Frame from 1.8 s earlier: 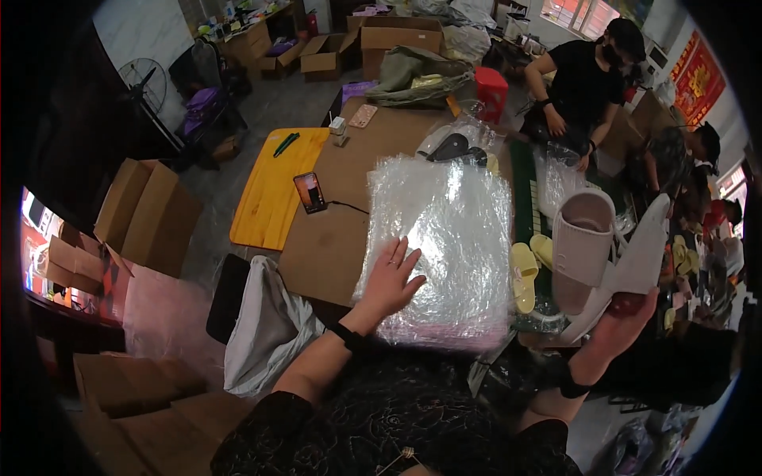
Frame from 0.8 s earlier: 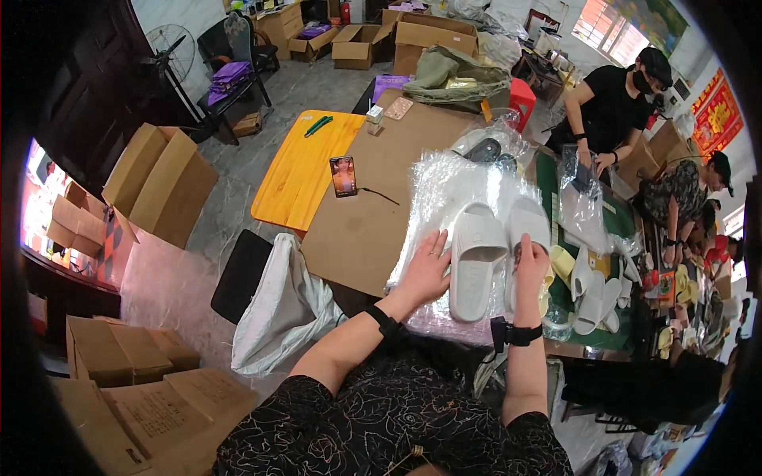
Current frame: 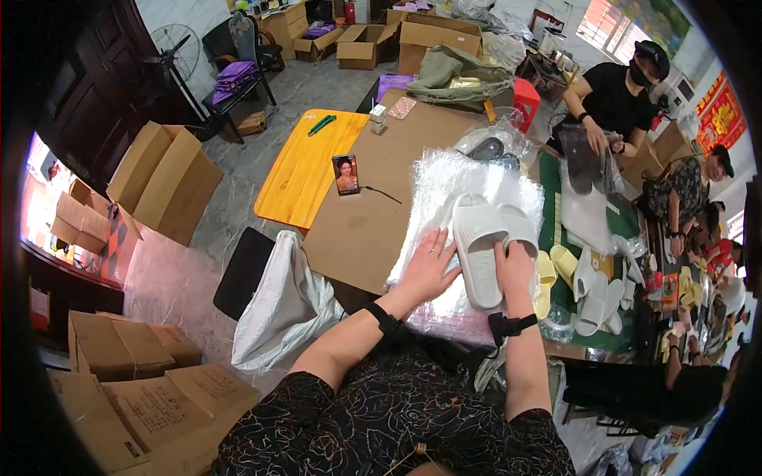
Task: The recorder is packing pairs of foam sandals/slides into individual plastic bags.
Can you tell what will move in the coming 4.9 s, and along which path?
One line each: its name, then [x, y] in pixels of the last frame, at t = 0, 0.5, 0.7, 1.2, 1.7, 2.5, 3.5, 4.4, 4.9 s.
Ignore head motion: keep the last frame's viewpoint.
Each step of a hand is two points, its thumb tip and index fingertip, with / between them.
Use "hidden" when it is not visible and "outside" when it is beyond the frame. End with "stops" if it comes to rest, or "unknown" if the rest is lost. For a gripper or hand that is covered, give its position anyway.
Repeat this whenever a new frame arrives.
pair of white foam slides: [493, 244] [536, 289] [545, 321] [496, 347] [499, 342] [517, 342] [494, 338] [500, 273] [495, 243]
clear plastic bag: [464, 238] [464, 238] [464, 238] [467, 244] [470, 244] [469, 239] [468, 239] [480, 252] [480, 252]
left hand: [459, 269]/[454, 242] [467, 304]/[477, 264] [465, 303]/[476, 278] [469, 265]/[472, 265] [479, 308]/[489, 270] [467, 335]/[481, 280] [471, 274]/[475, 272] [481, 324]/[508, 311] [465, 345]/[493, 337]
right hand: [497, 245]/[508, 252] [551, 299]/[552, 301] [556, 328]/[555, 329] [501, 362]/[511, 364] [492, 349]/[502, 355] [515, 351]/[522, 360] [497, 361]/[507, 359] [495, 297]/[502, 301] [493, 249]/[502, 257]

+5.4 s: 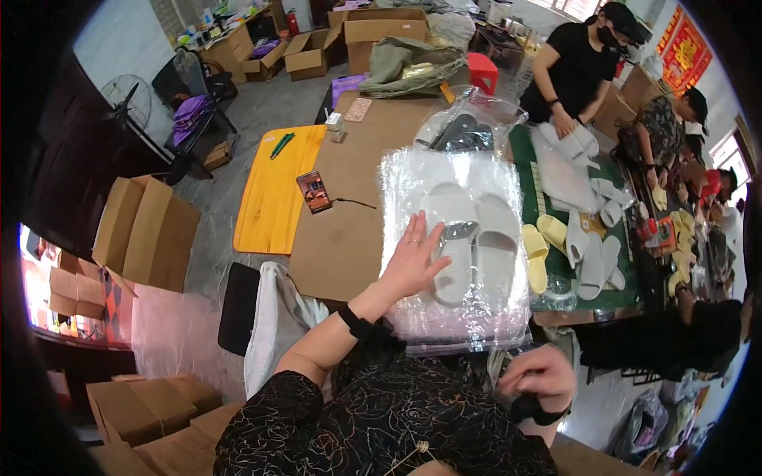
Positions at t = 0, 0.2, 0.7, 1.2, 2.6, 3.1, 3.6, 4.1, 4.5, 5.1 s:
pair of yellow foam slides: [542, 248] [542, 248] [542, 248] [542, 248] [533, 249] [528, 247] [588, 232] [505, 231] [429, 265] [456, 249]
left hand: [446, 261]/[443, 225] [447, 257]/[444, 222] [445, 261]/[443, 226] [440, 259]/[430, 223] [425, 267]/[421, 230] [431, 269]/[427, 235] [441, 264]/[432, 236] [446, 260]/[437, 233] [416, 248]/[426, 239] [441, 247]/[440, 230]
right hand: [517, 375]/[506, 371] [522, 272]/[521, 272] [466, 238]/[481, 244] [481, 242]/[492, 249] [533, 267]/[544, 257] [533, 252]/[534, 251] [610, 230]/[608, 219] [551, 213]/[546, 212] [452, 259]/[456, 252] [470, 257]/[472, 240]

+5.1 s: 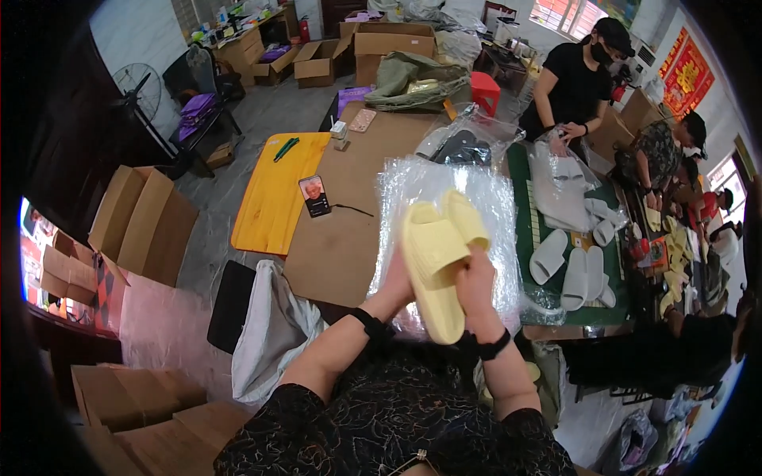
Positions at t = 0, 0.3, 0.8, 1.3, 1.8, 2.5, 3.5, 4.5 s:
pair of yellow foam slides: [443, 256] [466, 261] [466, 253] [524, 276] [541, 321] [516, 329] [469, 306] [463, 257]
left hand: [429, 254]/[429, 238] [434, 269]/[425, 240] [433, 267]/[423, 237] [440, 307]/[446, 264] [449, 315]/[457, 280] [445, 280]/[454, 275] [461, 306]/[482, 287] [474, 335]/[495, 312]
right hand: [457, 264]/[459, 248] [468, 261]/[482, 252] [465, 253]/[477, 258] [530, 286]/[534, 294] [546, 333]/[554, 320] [521, 346]/[534, 332] [466, 315]/[476, 311] [481, 285]/[475, 277]

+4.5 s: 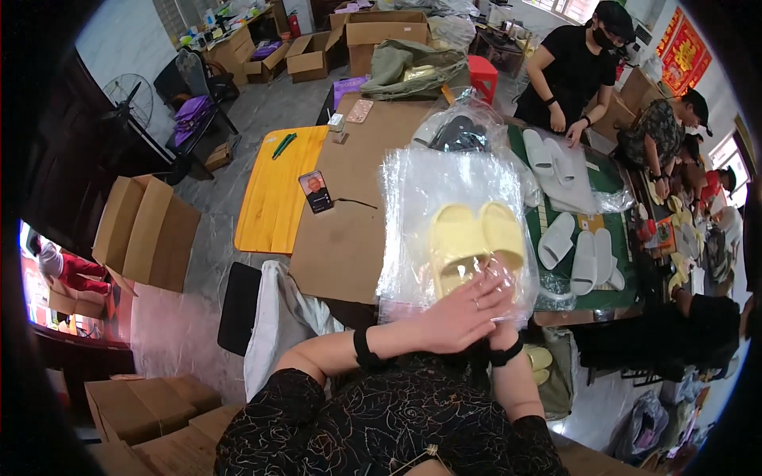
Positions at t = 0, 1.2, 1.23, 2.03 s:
pair of yellow foam slides: [476, 248] [468, 233] [468, 233] [468, 223]
left hand: [490, 327]/[511, 304] [448, 256]/[439, 223] [446, 257]/[438, 225] [434, 253]/[430, 225]
right hand: [495, 276]/[489, 268] [486, 274]/[496, 259] [482, 279]/[494, 263] [472, 223]/[480, 230]

